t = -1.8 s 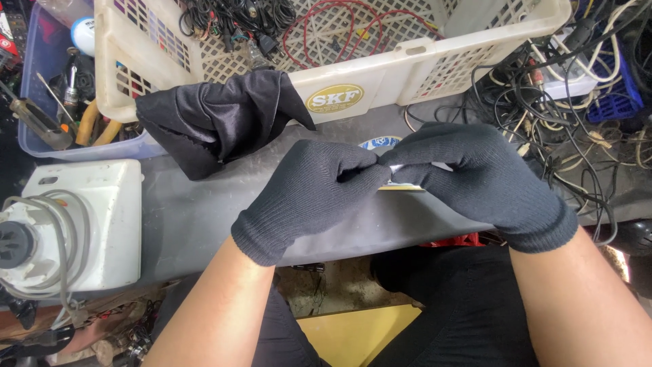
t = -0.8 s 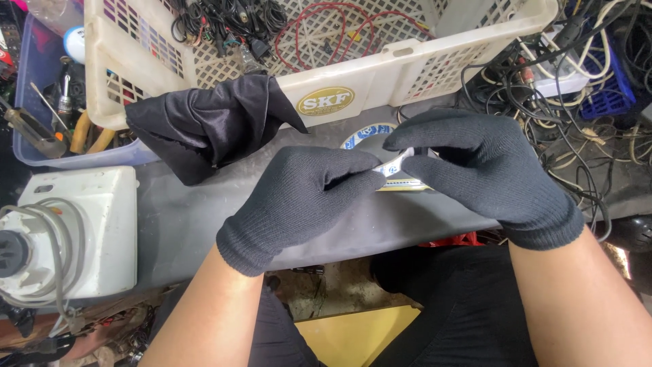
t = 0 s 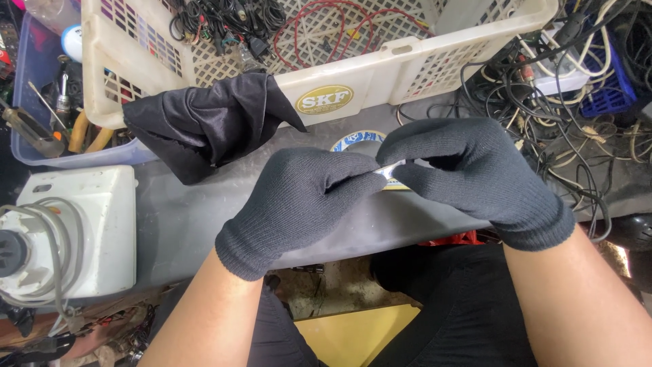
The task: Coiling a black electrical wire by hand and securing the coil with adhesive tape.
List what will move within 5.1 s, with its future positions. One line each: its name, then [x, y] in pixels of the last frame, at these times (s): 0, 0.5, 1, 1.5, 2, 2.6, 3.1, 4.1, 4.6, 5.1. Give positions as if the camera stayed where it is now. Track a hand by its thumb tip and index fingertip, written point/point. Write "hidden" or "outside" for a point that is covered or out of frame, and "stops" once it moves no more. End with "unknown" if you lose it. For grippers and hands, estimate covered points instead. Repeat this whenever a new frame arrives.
white and blue tape roll: [371, 154] [371, 155] [370, 156] [373, 156] [371, 157] [367, 155] [370, 155] [357, 132] [359, 136] [354, 133]
left hand: [376, 184]/[382, 178] [371, 173]/[368, 185] [370, 169]/[357, 191] [370, 167]/[362, 183] [370, 168]/[370, 177] [368, 165]/[360, 186] [370, 167]/[369, 180] [366, 150]/[371, 125] [366, 150]/[371, 132] [366, 151]/[370, 127]
right hand: [393, 172]/[380, 165] [384, 177]/[374, 155] [385, 171]/[371, 154] [381, 174]/[366, 155] [383, 171]/[366, 156] [378, 175]/[364, 154] [382, 172]/[365, 154] [380, 150]/[379, 123] [385, 137]/[382, 122] [381, 144]/[380, 121]

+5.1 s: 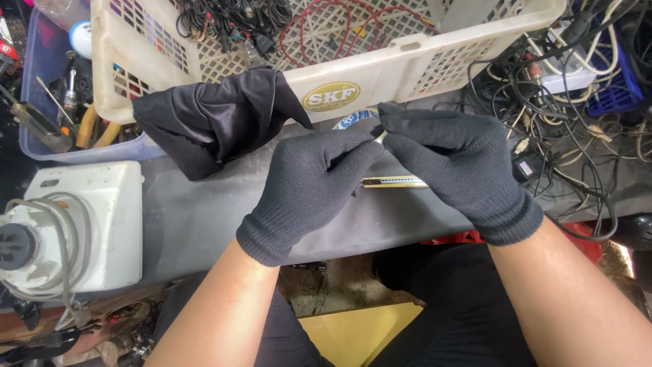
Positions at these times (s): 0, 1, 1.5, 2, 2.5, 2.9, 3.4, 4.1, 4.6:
white and blue tape roll: [362, 129] [370, 124] [359, 121] [367, 127] [368, 124] [365, 126] [369, 127] [390, 130] [375, 127]
left hand: [374, 148]/[378, 124] [376, 142]/[384, 150] [375, 138]/[379, 138] [379, 136]/[386, 152] [378, 127]/[374, 168] [376, 132]/[381, 158] [380, 137]/[386, 157] [401, 150]/[401, 145] [389, 145]/[398, 121]
right hand: [389, 141]/[388, 118] [387, 140]/[393, 110] [389, 123]/[386, 124] [399, 119]/[392, 125] [386, 126]/[384, 111] [385, 120]/[383, 125] [398, 113]/[395, 119] [420, 85]/[415, 96] [398, 121]/[395, 110]

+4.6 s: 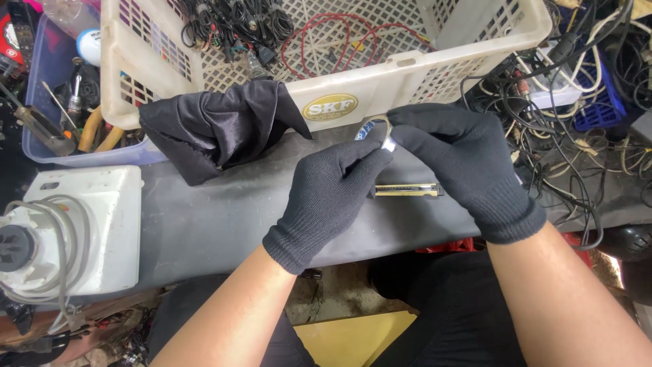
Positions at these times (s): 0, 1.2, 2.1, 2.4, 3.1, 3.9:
white and blue tape roll: [373, 137] [324, 117] [344, 144] [354, 153] [353, 169] [331, 133]
left hand: [386, 155]/[395, 132] [334, 129]/[326, 144] [322, 128]/[325, 117] [330, 135]/[337, 136] [341, 142]/[350, 139] [323, 108]/[339, 136]
right hand: [395, 132]/[392, 121] [357, 83]/[359, 111] [389, 127]/[363, 127] [380, 140]/[363, 126] [363, 141]/[359, 129] [328, 79]/[323, 79]

